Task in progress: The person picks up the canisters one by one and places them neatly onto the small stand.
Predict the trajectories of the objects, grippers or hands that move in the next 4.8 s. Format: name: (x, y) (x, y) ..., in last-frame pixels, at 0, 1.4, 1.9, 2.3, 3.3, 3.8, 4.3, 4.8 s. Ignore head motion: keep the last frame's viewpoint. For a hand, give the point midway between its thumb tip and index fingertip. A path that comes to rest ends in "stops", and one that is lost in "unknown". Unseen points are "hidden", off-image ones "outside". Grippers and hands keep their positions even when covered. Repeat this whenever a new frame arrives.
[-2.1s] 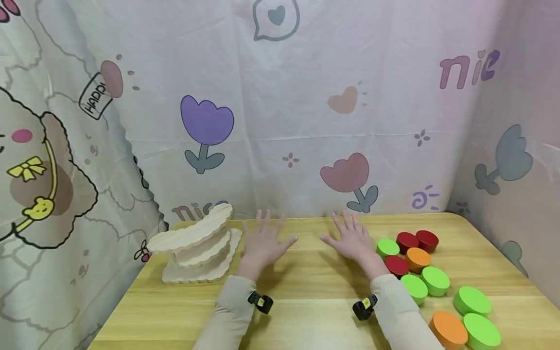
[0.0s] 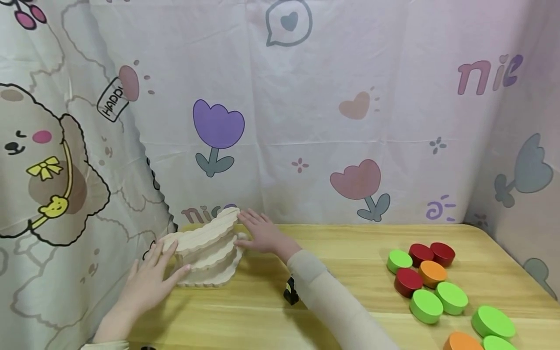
three-tier wooden stand: (207, 251) (228, 250) (250, 248) (269, 248) (304, 249) (316, 251) stops
left hand: (173, 254) (195, 250) (219, 248) (238, 245) unknown

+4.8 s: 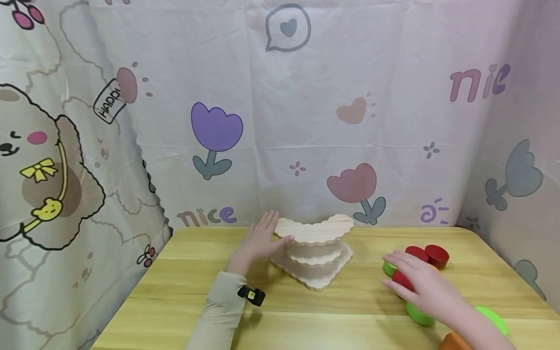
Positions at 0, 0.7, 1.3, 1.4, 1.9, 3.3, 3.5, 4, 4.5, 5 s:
orange round canister: (455, 342) (455, 342) (458, 343) (458, 343) (448, 341) (376, 285) (366, 274) (343, 250) (319, 229) (301, 219)
right hand: (379, 275) (437, 339) outside outside outside (367, 289) (359, 277) (336, 252) (312, 229) (292, 219)

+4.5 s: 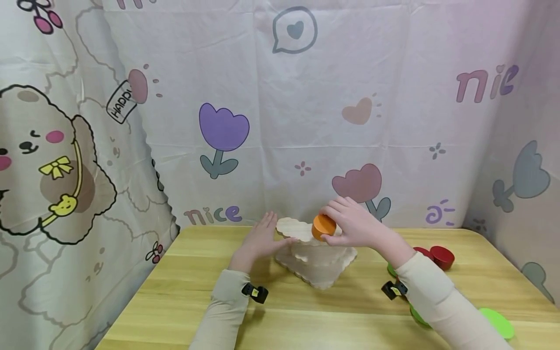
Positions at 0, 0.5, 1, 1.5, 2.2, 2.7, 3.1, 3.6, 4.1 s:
orange round canister: (324, 227) (305, 218) (294, 217) (288, 216) stops
right hand: (317, 228) (297, 218) (286, 217) (279, 215) (284, 212) (309, 215) (334, 231) (369, 252) (418, 284)

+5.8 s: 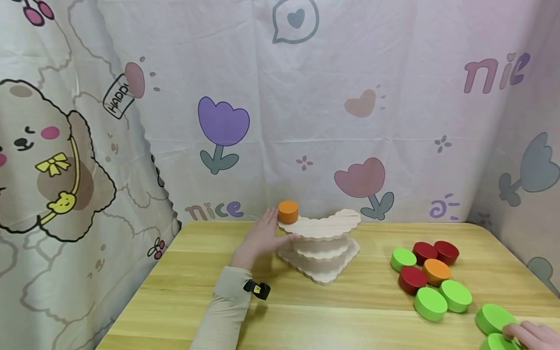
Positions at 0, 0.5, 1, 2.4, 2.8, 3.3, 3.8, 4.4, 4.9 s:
green round canister: hidden hidden (464, 337) (379, 310) (366, 296) (352, 268) (336, 240) (320, 224) (314, 219)

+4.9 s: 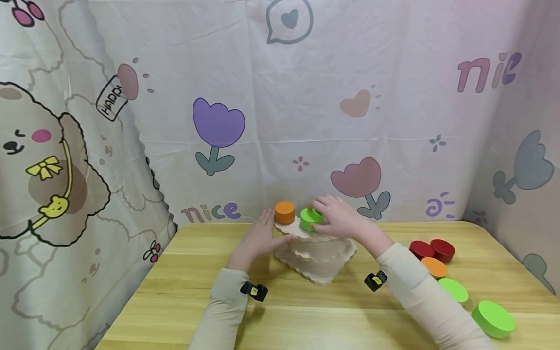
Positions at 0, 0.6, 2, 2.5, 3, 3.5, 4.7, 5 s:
right hand: (304, 219) (300, 218) (336, 239) (372, 255) (396, 282) (411, 297) (412, 305) (410, 303)

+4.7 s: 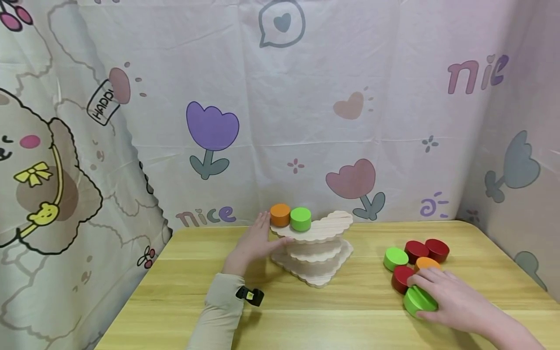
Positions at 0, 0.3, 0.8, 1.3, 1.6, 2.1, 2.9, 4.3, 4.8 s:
green round canister: (420, 302) (418, 301) (403, 288) (384, 270) (370, 259) (351, 240) (331, 224) (322, 218) (322, 218)
right hand: (407, 305) (406, 304) (394, 290) (374, 271) (361, 260) (342, 242) (321, 224) (312, 219) (322, 218)

